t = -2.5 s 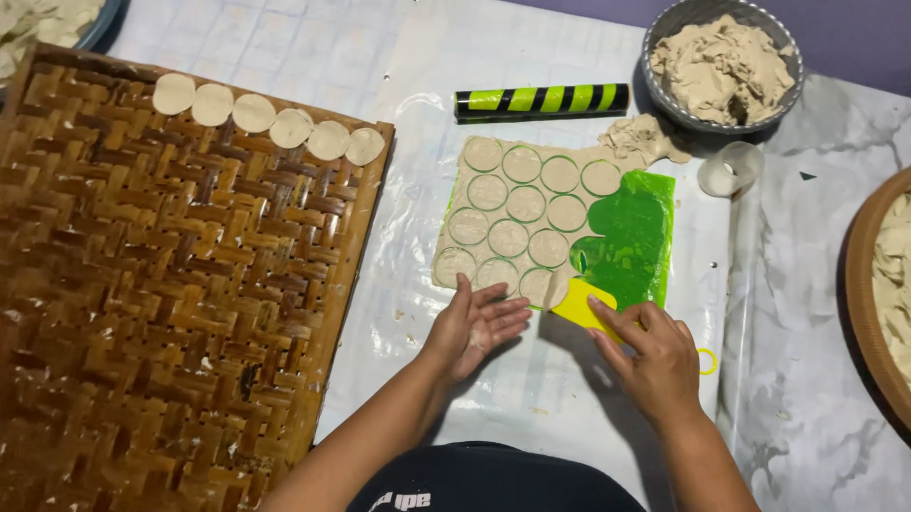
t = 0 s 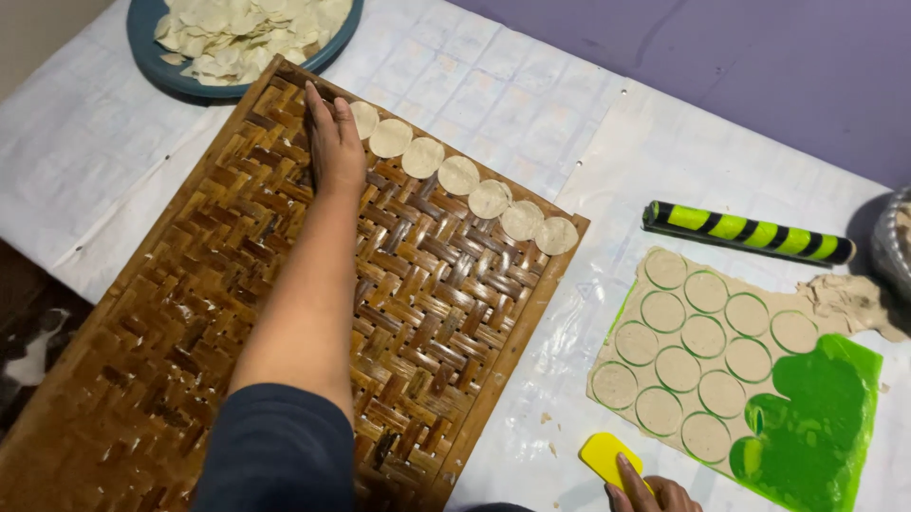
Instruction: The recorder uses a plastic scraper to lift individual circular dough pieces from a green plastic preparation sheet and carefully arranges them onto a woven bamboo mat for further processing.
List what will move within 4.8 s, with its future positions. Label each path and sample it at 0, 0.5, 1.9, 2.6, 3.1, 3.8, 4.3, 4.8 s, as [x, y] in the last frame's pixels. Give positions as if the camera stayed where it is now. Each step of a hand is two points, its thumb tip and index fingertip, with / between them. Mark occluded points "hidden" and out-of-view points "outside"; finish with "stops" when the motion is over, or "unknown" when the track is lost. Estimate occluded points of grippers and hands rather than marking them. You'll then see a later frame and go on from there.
yellow plastic scraper: [613, 462] [790, 469] [851, 344] [857, 340] [859, 337] [860, 375] [882, 360] [721, 404]
round dough piece: [362, 119] [346, 133] stops
round dough piece: [794, 331] [794, 331] [794, 331] [794, 331] [794, 331] [794, 331] [834, 322] [646, 378]
ragged dough scrap: [806, 306] [806, 306] [846, 324] [865, 297] hidden hidden hidden hidden
left hand: [343, 100]/[311, 80] [572, 354]/[547, 288] [584, 364]/[556, 302] [589, 365]/[559, 303] [588, 365]/[561, 305] [584, 366]/[554, 303] [586, 346]/[571, 305] [557, 306]/[605, 313]
right hand: [610, 488]/[624, 463] [774, 494]/[798, 473] [857, 352]/[853, 347] [882, 324]/[889, 327] [889, 339]/[894, 364] [842, 391]/[858, 385] [858, 379]/[885, 357] [719, 436]/[720, 396]

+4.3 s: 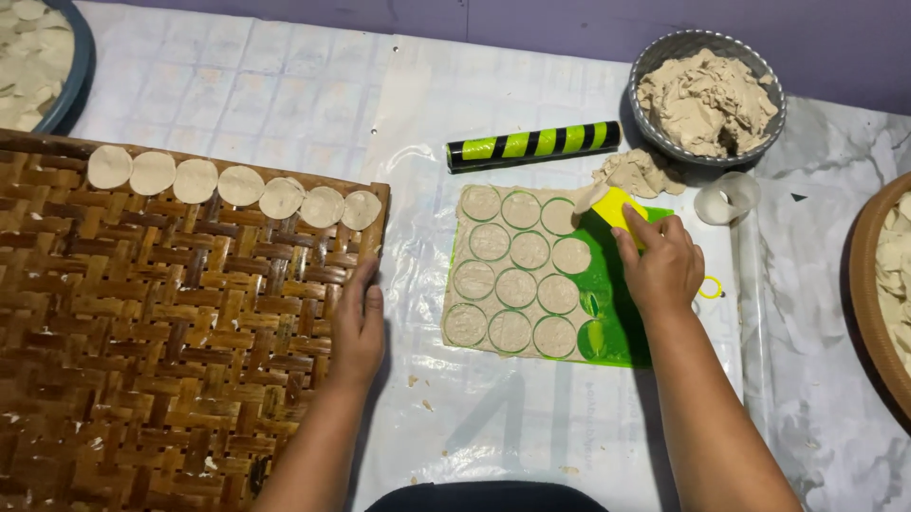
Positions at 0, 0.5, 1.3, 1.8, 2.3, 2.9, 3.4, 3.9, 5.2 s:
yellow plastic scraper: [625, 215] [482, 293] [488, 301] [527, 311] [501, 316] [578, 289] [598, 295] [589, 273] [491, 323]
round dough piece: [591, 198] [435, 294] [125, 219] [64, 168] [56, 167] stops
round dough piece: [571, 256] [571, 256] [571, 256] [571, 256] [571, 256] [571, 256] [571, 256] [560, 262] [73, 220]
left hand: [377, 287]/[370, 258] [357, 263]/[414, 256] [21, 206]/[54, 181] outside outside [335, 287]/[297, 241] [387, 324]/[347, 280] [361, 322]/[338, 282] outside
right hand: [616, 236]/[625, 212] [491, 320]/[477, 286] [503, 322]/[493, 296] [536, 320]/[533, 299] [512, 335]/[508, 311] [579, 311]/[590, 292] [594, 313]/[606, 306] [588, 295]/[596, 274] [502, 333]/[501, 314]

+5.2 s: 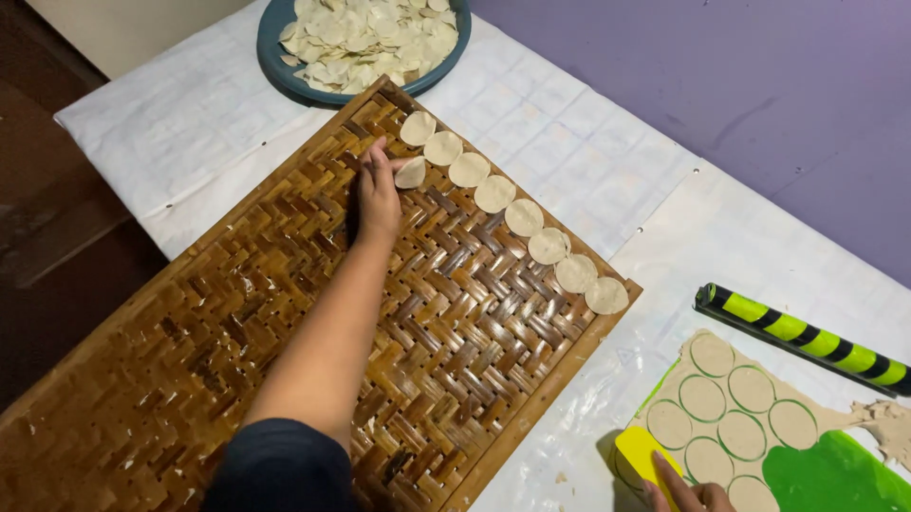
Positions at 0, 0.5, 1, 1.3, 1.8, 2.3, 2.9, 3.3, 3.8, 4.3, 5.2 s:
yellow plastic scraper: [648, 458] [643, 464] [639, 471] [698, 481] outside outside outside outside outside outside outside
round dough piece: [410, 172] [394, 105] [400, 107] [399, 121] stops
left hand: [375, 148]/[384, 136] [354, 70]/[363, 72] [373, 76]/[362, 74] [470, 177]/[458, 149] [649, 499]/[640, 431] outside/[644, 451] outside/[647, 457] outside/[647, 457] outside/[649, 458] outside/[649, 455] outside/[646, 461]

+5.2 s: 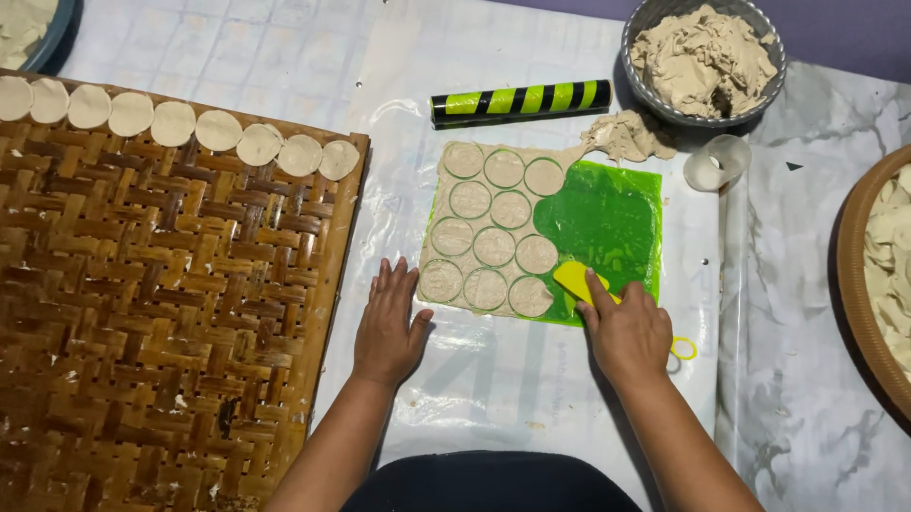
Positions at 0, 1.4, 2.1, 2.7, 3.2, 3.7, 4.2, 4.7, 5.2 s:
yellow plastic scraper: [582, 283] [512, 300] [504, 314] [522, 325] [513, 327] [568, 228] [562, 211] [543, 185] [467, 265]
round dough piece: [537, 255] [471, 288] [358, 238] [333, 192] [323, 190] stops
round dough piece: [544, 176] [544, 176] [544, 176] [544, 176] [544, 176] [544, 176] [544, 176] [526, 169] [429, 252]
left hand: [433, 307]/[414, 268] [385, 258]/[440, 255] [298, 210]/[316, 188] [284, 159]/[285, 144] [278, 162]/[269, 140] [423, 296]/[419, 257] [426, 306]/[423, 273] [381, 254]/[413, 243] [349, 223]/[400, 216]
right hand: [586, 305]/[591, 272] [520, 326]/[507, 288] [511, 339]/[513, 304] [527, 351]/[531, 318] [519, 353]/[522, 320] [563, 245]/[577, 233] [560, 227]/[575, 220] [539, 209]/[549, 184] [469, 289]/[466, 256]

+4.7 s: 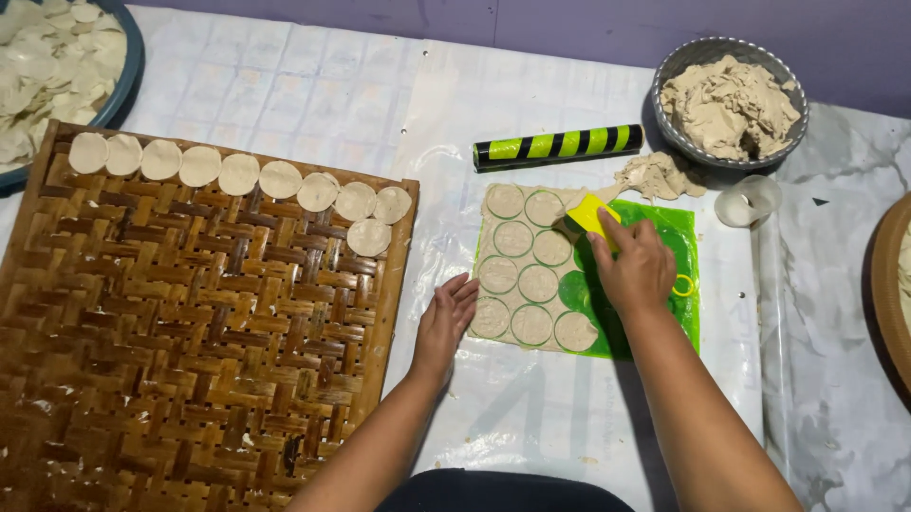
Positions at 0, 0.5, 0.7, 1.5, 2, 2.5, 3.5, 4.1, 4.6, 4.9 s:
yellow plastic scraper: [594, 218] [528, 299] [514, 303] [541, 319] [546, 318] [627, 316] [614, 339] [608, 323] [562, 327] [533, 323]
round dough piece: [572, 201] [484, 285] [465, 285] [336, 216] stops
round dough piece: [575, 331] [575, 331] [575, 331] [575, 331] [575, 331] [575, 331] [575, 331] [576, 313] [520, 322] [486, 302]
left hand: [438, 288]/[465, 275] [408, 259]/[452, 249] [408, 267]/[435, 245] [282, 198]/[293, 179] [289, 195]/[287, 177] [297, 215]/[275, 191] [474, 314]/[462, 278] [478, 310]/[480, 284] [452, 283]/[503, 290] [420, 277]/[458, 264]
right hand: [591, 241]/[600, 217] [531, 322]/[527, 290] [519, 327]/[521, 297] [547, 341]/[549, 313] [553, 342]/[556, 313] [626, 340]/[636, 314] [616, 364]/[623, 340] [608, 351]/[613, 325] [567, 355]/[563, 318] [544, 350]/[544, 319]

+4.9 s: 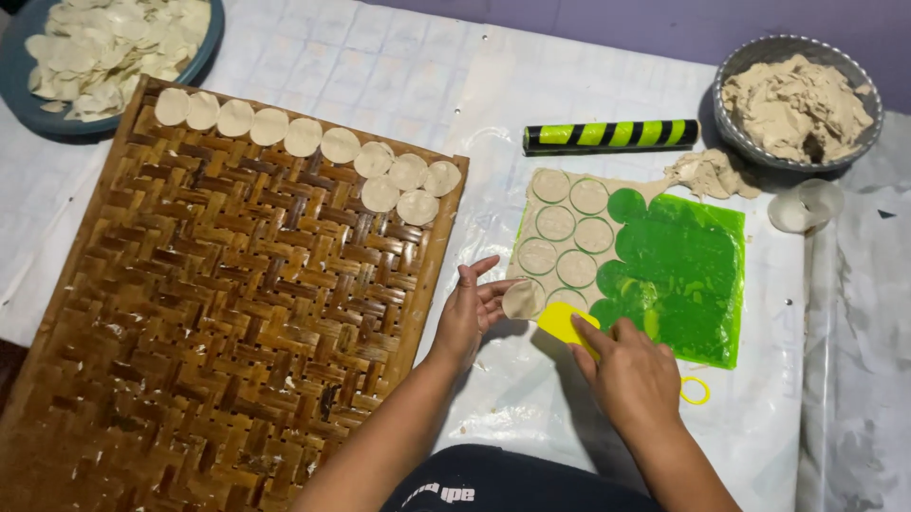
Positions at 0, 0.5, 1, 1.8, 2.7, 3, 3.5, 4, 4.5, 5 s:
yellow plastic scraper: [568, 324] [583, 349] [587, 347] [642, 334] [647, 279] [635, 257] [643, 213] [632, 194] [686, 186] [710, 216]
round dough piece: [522, 299] [366, 214] [353, 190] [346, 183] stops
dough trimming strip: hidden hidden hidden [641, 194] [641, 194] [641, 194] [643, 193] [624, 180] [673, 172] [682, 172]
left hand: [460, 268]/[497, 259] [302, 190]/[323, 176] [318, 160]/[313, 149] [342, 189]/[316, 161] [505, 320]/[492, 280] [505, 318]/[491, 280] [509, 316]/[494, 277] [511, 312]/[494, 273] stops
right hand: [577, 352]/[579, 321] [591, 372]/[594, 343] [595, 374]/[596, 344] [643, 360]/[654, 333] [636, 301]/[651, 280] [633, 275]/[643, 261] [644, 233]/[654, 222] [629, 208]/[635, 187] [705, 188]/[714, 213] [716, 229]/[725, 220]

